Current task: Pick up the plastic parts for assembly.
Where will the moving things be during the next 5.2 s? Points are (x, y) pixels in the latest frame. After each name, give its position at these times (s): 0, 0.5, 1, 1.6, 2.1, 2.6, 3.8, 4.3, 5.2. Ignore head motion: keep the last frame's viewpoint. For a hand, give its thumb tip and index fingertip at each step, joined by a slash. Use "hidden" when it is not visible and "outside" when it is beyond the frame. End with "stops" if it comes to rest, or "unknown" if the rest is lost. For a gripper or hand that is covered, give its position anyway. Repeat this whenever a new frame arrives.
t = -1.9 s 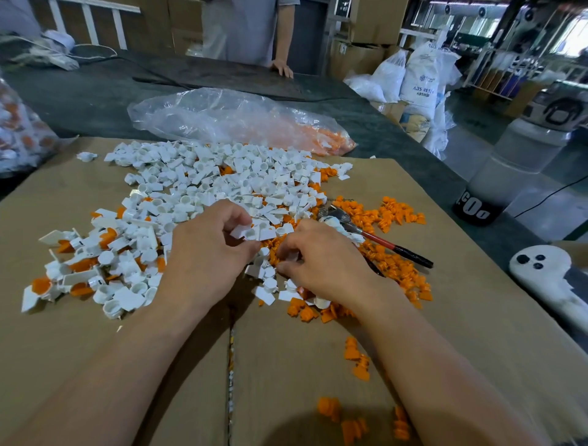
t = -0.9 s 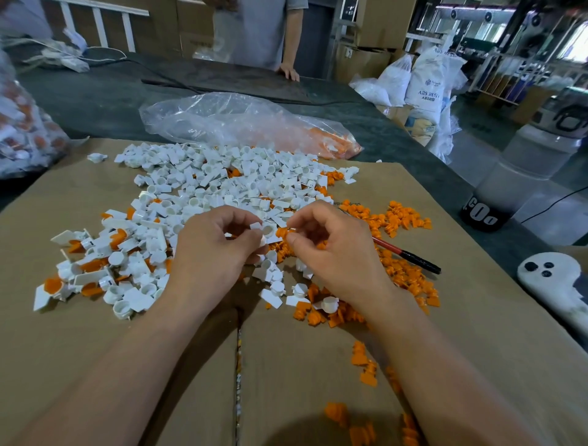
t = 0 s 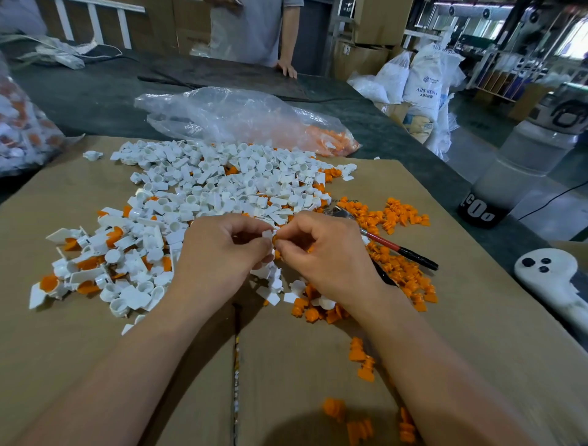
pliers with red and black handles: (371, 237) (371, 237) (371, 237) (371, 237) (371, 237) (371, 237) (371, 237) (371, 237) (358, 236)
white plastic part: (268, 235) (266, 234) (264, 224) (263, 227) (265, 231) (265, 227) (265, 232) (265, 237) (252, 218)
orange plastic part: (276, 239) (276, 236) (274, 231) (273, 233) (277, 237) (277, 235) (277, 240) (277, 242) (264, 222)
left hand: (270, 236)/(280, 232) (270, 234)/(278, 225) (275, 236)/(268, 227) (272, 239)/(270, 236) (272, 244)/(271, 240) (275, 240)/(277, 238) (275, 245)/(272, 242) (277, 249)/(271, 246) (264, 226)/(261, 224)
right hand: (276, 238)/(274, 238) (273, 237)/(268, 220) (266, 251)/(263, 215) (270, 248)/(261, 218) (274, 247)/(271, 211) (273, 250)/(271, 217) (275, 248)/(268, 219) (275, 250)/(272, 220) (347, 251)/(372, 223)

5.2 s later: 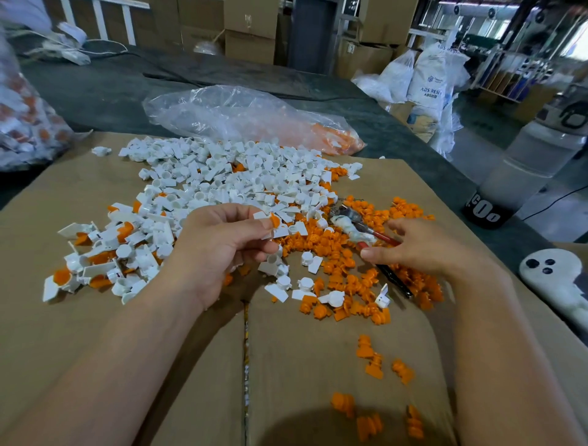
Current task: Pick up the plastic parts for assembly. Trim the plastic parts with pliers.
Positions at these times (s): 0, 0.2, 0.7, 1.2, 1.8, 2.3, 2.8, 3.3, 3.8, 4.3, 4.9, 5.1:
pliers with red and black handles: (366, 236) (366, 235) (370, 230) (354, 190) (297, 218) (301, 231) (296, 234) (289, 233) (325, 206) (366, 214) (361, 229) (362, 231)
white plastic part: (262, 217) (263, 217) (263, 217) (247, 206) (231, 192) (233, 197) (231, 205) (226, 204) (226, 202) hidden hidden hidden
orange plastic part: (274, 222) (275, 221) (274, 221) (259, 206) (242, 189) (244, 195) (241, 202) (236, 202) (237, 203) hidden hidden hidden
left hand: (274, 225)/(271, 224) (275, 228)/(271, 225) (276, 224)/(271, 222) (258, 209)/(254, 207) (242, 193)/(240, 191) (244, 199)/(243, 196) (242, 208)/(242, 207) (236, 210)/(238, 208) (234, 205)/(233, 196) (207, 199)/(158, 187) (243, 232)/(236, 213) (242, 237)/(234, 235)
right hand: (355, 251)/(378, 223) (358, 251)/(378, 234) (376, 251)/(381, 247) (347, 205)/(349, 187) (292, 235)/(296, 204) (290, 247)/(300, 236) (289, 250)/(296, 248) (283, 249)/(296, 248) (313, 226)/(327, 212) (349, 232)/(378, 203) (344, 244)/(371, 218) (341, 245)/(368, 222)

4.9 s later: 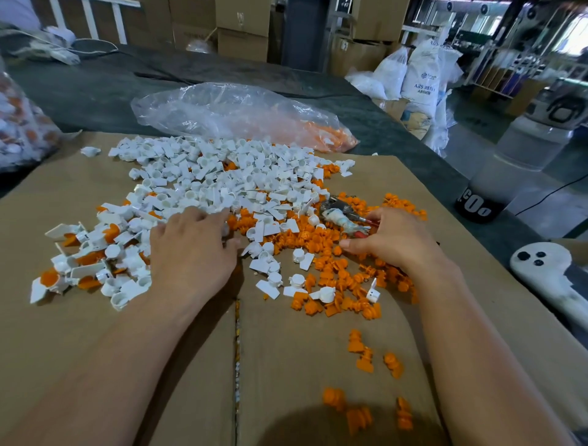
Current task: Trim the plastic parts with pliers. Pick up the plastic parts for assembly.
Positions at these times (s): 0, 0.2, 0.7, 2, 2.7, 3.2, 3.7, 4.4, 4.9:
pliers with red and black handles: (351, 223) (352, 226) (353, 231) (373, 238) stops
white plastic part: hidden hidden hidden (261, 218) (272, 224) (275, 226) (276, 227) (269, 221) (268, 225)
left hand: (234, 228)/(226, 209) (233, 233)/(225, 231) (228, 233)/(237, 223) (266, 220)/(266, 203) (273, 220)/(274, 214) (284, 232)/(286, 227) (286, 239)/(292, 226) (271, 222)/(291, 239) (276, 233)/(279, 222)
right hand: (335, 238)/(363, 213) (332, 240)/(360, 217) (327, 237)/(352, 229) (286, 242)/(281, 232) (281, 227)/(283, 215) (284, 223)/(277, 213) (284, 225)/(277, 219) (273, 234)/(267, 213) (271, 242)/(273, 221)

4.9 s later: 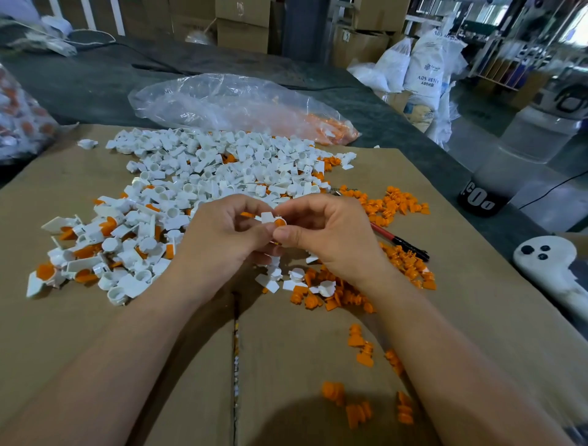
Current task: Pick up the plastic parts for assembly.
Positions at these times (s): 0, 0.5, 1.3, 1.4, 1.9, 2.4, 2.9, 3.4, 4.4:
pliers with red and black handles: (379, 230) (379, 230) (379, 230) (379, 230) (379, 230) (379, 230) (379, 230) (379, 230) (355, 231)
left hand: (275, 226)/(278, 215) (271, 227)/(268, 228) (268, 228)/(264, 231) (270, 228)/(264, 232) (274, 228)/(270, 226) (273, 231)/(268, 228) (273, 235)/(270, 232) (275, 236)/(272, 234) (268, 222)/(262, 221)
right hand: (270, 236)/(273, 213) (265, 244)/(263, 209) (270, 239)/(263, 214) (270, 240)/(263, 216) (271, 240)/(268, 214) (271, 240)/(272, 212) (273, 241)/(268, 204) (274, 239)/(273, 202) (334, 208)/(347, 189)

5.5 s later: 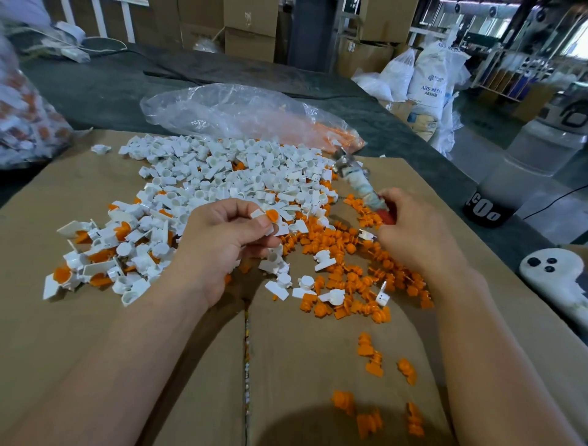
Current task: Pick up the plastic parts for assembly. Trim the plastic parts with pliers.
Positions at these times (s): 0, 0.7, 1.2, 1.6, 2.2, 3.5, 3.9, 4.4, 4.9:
pliers with red and black handles: (367, 194) (298, 218) (299, 224) (299, 229) (289, 230) (366, 223) (365, 227) (366, 232) (388, 238)
white plastic part: (259, 214) (236, 194) (241, 198) (240, 202) (236, 204) hidden hidden hidden hidden
orange plastic part: (272, 216) (248, 191) (251, 195) (251, 201) (246, 203) (187, 179) hidden hidden hidden
left hand: (270, 220)/(269, 220) (247, 196)/(245, 195) (251, 199)/(251, 198) (250, 203)/(251, 202) (246, 203)/(246, 206) (199, 186)/(210, 187) (139, 198)/(156, 195) (262, 239)/(270, 222) (263, 231)/(265, 222)
right hand: (375, 218)/(370, 193) (291, 234)/(297, 210) (290, 244)/(303, 238) (288, 247)/(309, 251) (281, 248)/(308, 255) (350, 238)/(373, 218) (348, 241)/(371, 225) (345, 235)/(369, 231) (302, 232)/(303, 224)

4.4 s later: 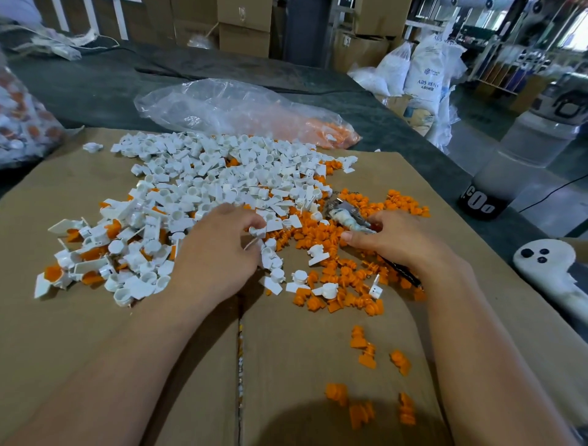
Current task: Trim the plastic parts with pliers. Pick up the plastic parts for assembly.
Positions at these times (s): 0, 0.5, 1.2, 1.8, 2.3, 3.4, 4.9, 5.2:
pliers with red and black handles: (358, 226) (379, 231) stops
white plastic part: hidden (255, 235) (262, 225) (260, 223) (274, 225) (279, 227) (272, 224) (269, 222)
orange plastic part: hidden hidden hidden hidden (295, 222) (286, 223) (281, 220) (280, 225)
left hand: (255, 235)/(263, 218) (256, 227)/(258, 218) (262, 201)/(270, 205) (277, 237)/(274, 216) (272, 218)/(277, 213) (275, 221)/(280, 217) (277, 233)/(275, 214) (280, 234)/(279, 223)
right hand: (338, 229)/(364, 225) (295, 227)/(296, 219) (296, 225)/(286, 218) (301, 215)/(291, 204) (283, 220)/(299, 214) (281, 214)/(286, 212) (279, 227)/(279, 212) (275, 234)/(275, 218)

